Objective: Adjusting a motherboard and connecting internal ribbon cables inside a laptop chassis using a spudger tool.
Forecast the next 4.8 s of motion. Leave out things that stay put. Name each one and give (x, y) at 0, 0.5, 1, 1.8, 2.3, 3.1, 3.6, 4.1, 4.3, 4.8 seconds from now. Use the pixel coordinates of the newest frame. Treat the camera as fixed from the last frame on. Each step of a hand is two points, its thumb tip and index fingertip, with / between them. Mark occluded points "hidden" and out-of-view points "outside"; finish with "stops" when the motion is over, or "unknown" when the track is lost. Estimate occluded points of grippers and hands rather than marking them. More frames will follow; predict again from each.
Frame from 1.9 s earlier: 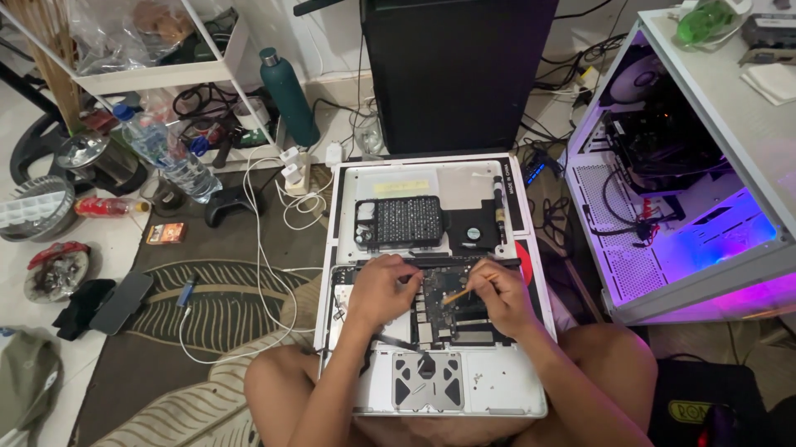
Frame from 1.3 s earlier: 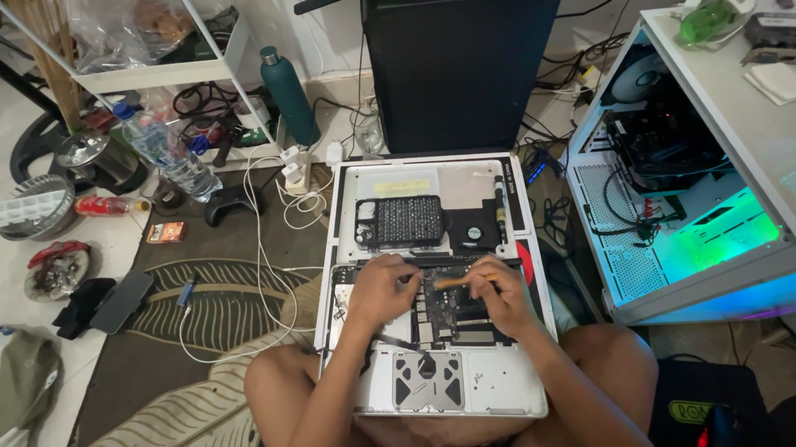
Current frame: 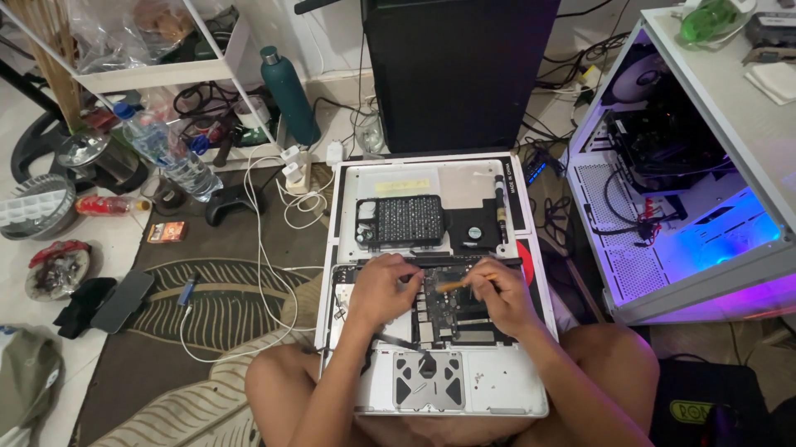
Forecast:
small orange-handled brush: (461, 283) (462, 280) (461, 280) (464, 285) (463, 284) (467, 290) (463, 285) (463, 272) (462, 264) (470, 260)
right hand: (474, 274)/(465, 287) (473, 272)/(464, 285) (470, 274)/(463, 285) (475, 273)/(467, 286) (474, 270)/(466, 286) (475, 271)/(469, 290) (475, 271)/(467, 287) (472, 266)/(464, 278) (481, 259)/(470, 266) (487, 246)/(475, 256)

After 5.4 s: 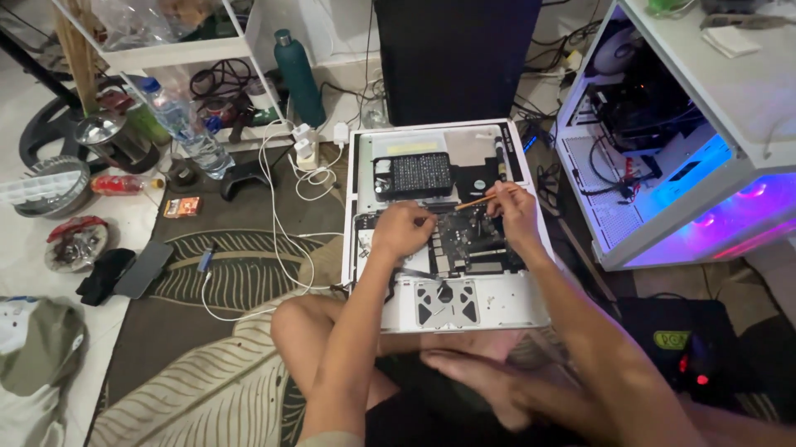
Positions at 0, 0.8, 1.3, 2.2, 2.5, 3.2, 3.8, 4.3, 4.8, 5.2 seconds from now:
small orange-handled brush: (480, 201) (478, 199) (497, 197) (478, 226) (473, 222) stops
right hand: (499, 184)/(488, 196) (488, 186)/(483, 198) (507, 195)/(499, 199) (490, 232)/(481, 228) (482, 224)/(474, 223) stops

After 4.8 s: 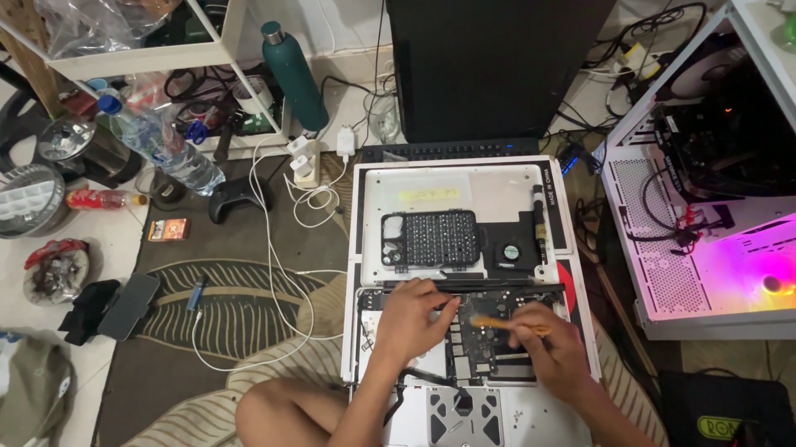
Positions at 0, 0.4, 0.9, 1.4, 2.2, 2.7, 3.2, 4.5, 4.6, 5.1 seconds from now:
small orange-handled brush: (507, 325) (502, 318) (494, 325) (495, 326) (495, 323) (498, 324) (499, 332) (503, 343) stops
left hand: (454, 302)/(453, 303) (455, 302)/(453, 304) (454, 303)/(451, 303) (472, 334)/(458, 305) (453, 307)/(455, 304) (457, 320)/(455, 302) stops
right hand: (517, 331)/(509, 330) (512, 329)/(503, 325) (502, 338)/(491, 331) (506, 333)/(496, 330) (503, 334)/(494, 332) (509, 329)/(500, 328) (509, 334)/(501, 337) (507, 342)/(503, 348) (504, 345)/(499, 343) (503, 346)/(503, 347)

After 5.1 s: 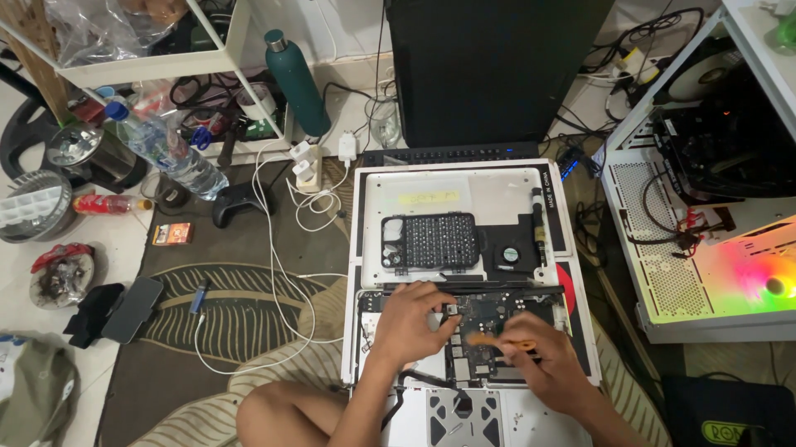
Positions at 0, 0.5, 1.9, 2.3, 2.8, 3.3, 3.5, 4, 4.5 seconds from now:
small orange-handled brush: (499, 341) (503, 353) (504, 324) (501, 334) (497, 325) (517, 302) (516, 303) (512, 309) (512, 310)
right hand: (503, 349)/(503, 350) (504, 352)/(505, 356) (509, 342)/(503, 332) (506, 346)/(501, 338) (503, 344)/(495, 332) (525, 319)/(515, 308) (523, 319)/(516, 307) (519, 323)/(508, 316) (522, 324)/(512, 314)

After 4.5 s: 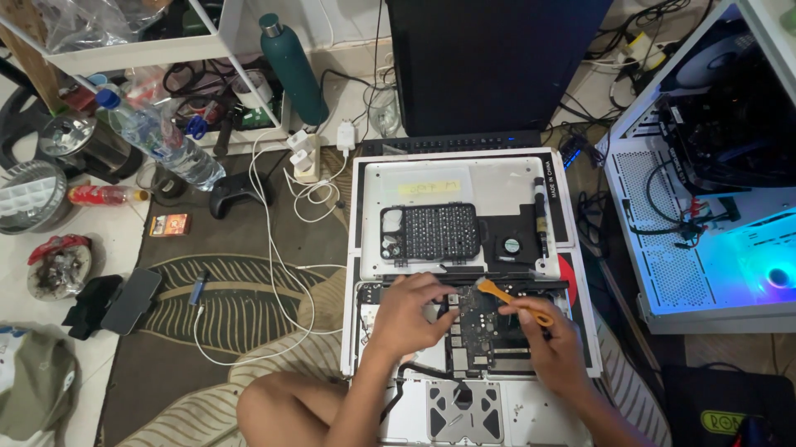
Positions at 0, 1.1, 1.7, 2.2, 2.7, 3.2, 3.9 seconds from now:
small orange-handled brush: (512, 300) (501, 318) (501, 319) (501, 329) (503, 337) (508, 341) (517, 357)
right hand: (523, 314)/(512, 304) (507, 331)/(498, 324) (506, 335)/(497, 324) (506, 341)/(498, 333) (508, 344)/(501, 341) (511, 342)/(508, 343) (514, 348)/(519, 362)

